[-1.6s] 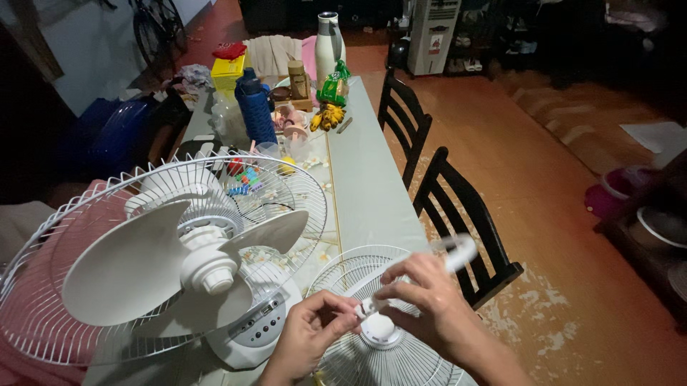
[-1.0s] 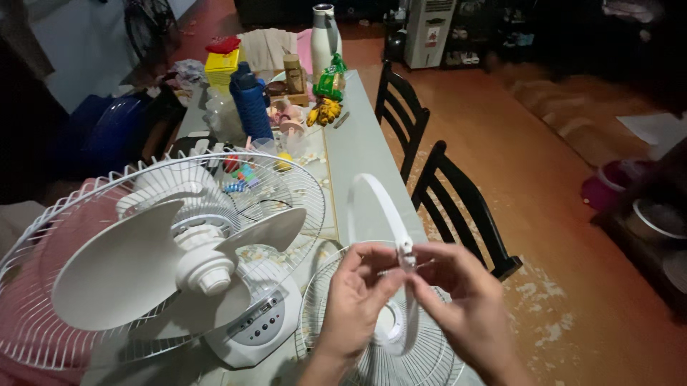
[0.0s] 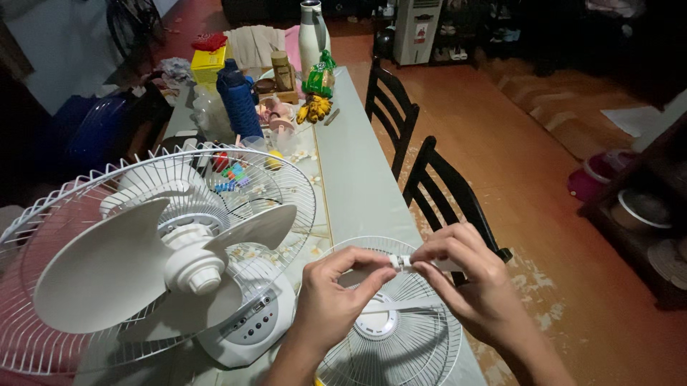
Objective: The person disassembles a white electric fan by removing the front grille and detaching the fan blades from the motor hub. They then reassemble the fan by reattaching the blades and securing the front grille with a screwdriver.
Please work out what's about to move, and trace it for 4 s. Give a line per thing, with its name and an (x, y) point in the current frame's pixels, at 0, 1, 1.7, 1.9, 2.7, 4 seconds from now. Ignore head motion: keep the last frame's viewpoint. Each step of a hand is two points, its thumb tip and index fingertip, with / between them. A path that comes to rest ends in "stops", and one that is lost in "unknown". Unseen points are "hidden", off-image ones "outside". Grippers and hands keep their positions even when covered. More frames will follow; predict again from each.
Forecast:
white plastic grille rim ring: (395, 281) (403, 282) (401, 281) (397, 284) (401, 277) (352, 322)
left hand: (393, 274)/(388, 260) (384, 276)/(382, 264) (380, 277)/(380, 271) (381, 280)/(381, 273) (368, 268)/(366, 261) outside/(311, 377)
right hand: (417, 270)/(417, 260) (402, 278)/(409, 263) (403, 273)/(405, 263) (406, 272)/(407, 271) (411, 287)/(416, 279) outside

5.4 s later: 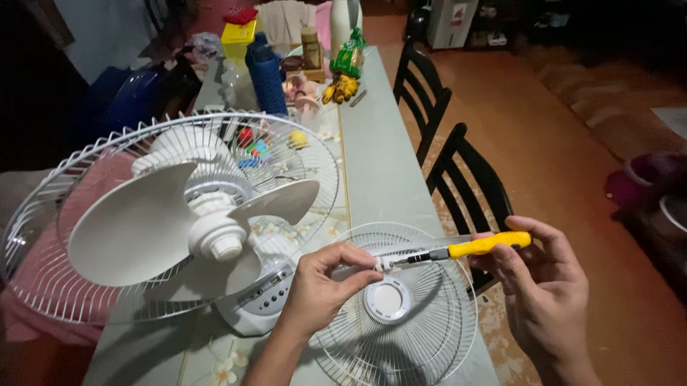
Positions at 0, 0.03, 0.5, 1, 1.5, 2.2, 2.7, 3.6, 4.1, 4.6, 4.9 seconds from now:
white plastic grille rim ring: (413, 253) (415, 253) (418, 251) (417, 252) (418, 265) (419, 268) (419, 269) (415, 266) (414, 266) (411, 258) (411, 256)
yellow-handled screwdriver: (464, 249) (466, 249) (472, 252) (466, 252) (458, 258) (455, 256) (453, 257) (450, 255) (451, 254) (446, 260) (446, 259)
left hand: (376, 279)/(371, 269) (377, 278)/(371, 270) (380, 280)/(375, 272) (380, 276)/(374, 270) (380, 275)/(378, 268) (383, 279)/(385, 271) (382, 281)/(384, 273) (381, 278)/(381, 271) (377, 278)/(378, 271) (380, 277)/(378, 265) (377, 275)/(376, 265)
right hand: (506, 249)/(509, 221) (508, 249)/(510, 221) (515, 252)/(515, 225) (509, 252)/(503, 233) (504, 259)/(489, 248) (507, 253)/(494, 247) (505, 255)/(493, 242) (501, 255)/(487, 242) (498, 250)/(484, 245) (490, 250)/(478, 244) (490, 252)/(476, 255)

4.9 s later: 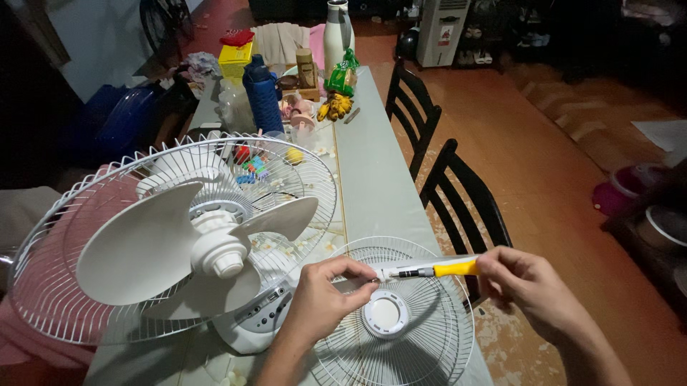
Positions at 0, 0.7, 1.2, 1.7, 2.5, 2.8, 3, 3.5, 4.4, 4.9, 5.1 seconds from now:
white plastic grille rim ring: (406, 268) (403, 269) (394, 244) (379, 296) (355, 328) (364, 322) (384, 302) (396, 303) (390, 317) stops
yellow-handled screwdriver: (440, 270) (442, 268) (480, 275) (338, 374) (325, 368) stops
left hand: (374, 287)/(372, 277) (373, 286)/(372, 278) (366, 260)/(366, 241) (362, 336)/(370, 317) outside outside/(297, 377) (316, 379)/(322, 366) (342, 340)/(346, 330) (327, 356)/(298, 342) (327, 356)/(313, 344) (325, 354)/(313, 340)
right hand: (482, 262)/(469, 266) (488, 261)/(473, 264) (493, 276)/(482, 272) (359, 379)/(360, 370) outside/(294, 377) outside (363, 358)/(352, 356) (448, 350)/(454, 342) outside/(473, 357) (449, 383)/(466, 355) (454, 369)/(470, 343)

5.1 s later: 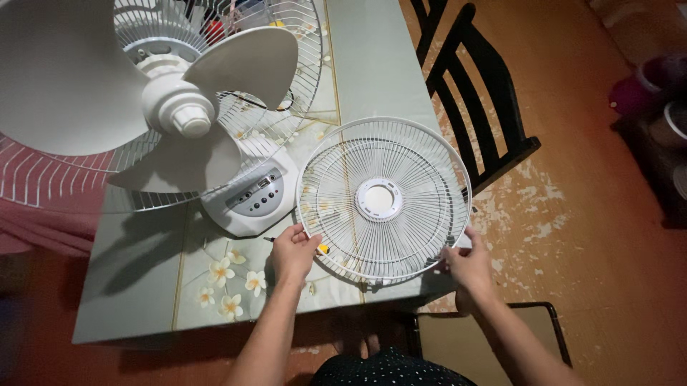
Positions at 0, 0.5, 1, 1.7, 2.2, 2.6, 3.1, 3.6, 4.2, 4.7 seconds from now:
white plastic grille rim ring: (383, 199) (380, 201) (385, 200) (387, 201) (386, 201) (388, 215) (383, 219) (385, 215) (390, 187) (389, 189)
round white front fan grille: (379, 199) (379, 199) (381, 197) (380, 197) (380, 203) (382, 211) (381, 221) (381, 214) (387, 190) (384, 191)
left hand: (319, 236)/(307, 225) (304, 206)/(295, 194) (306, 190)/(298, 164) (333, 131)/(335, 124) (334, 132)/(331, 135) (334, 140)/(332, 142) (321, 160)/(321, 157) (304, 196)/(302, 199) (319, 211)/(316, 207) (323, 220)/(314, 218)
right hand: (445, 249)/(464, 227) (460, 216)/(467, 194) (470, 183)/(465, 159) (430, 127)/(429, 122) (428, 127)/(427, 128) (431, 140)/(432, 140) (443, 164)/(443, 160) (467, 201)/(467, 195) (470, 175)/(473, 170) (470, 178)/(472, 173)

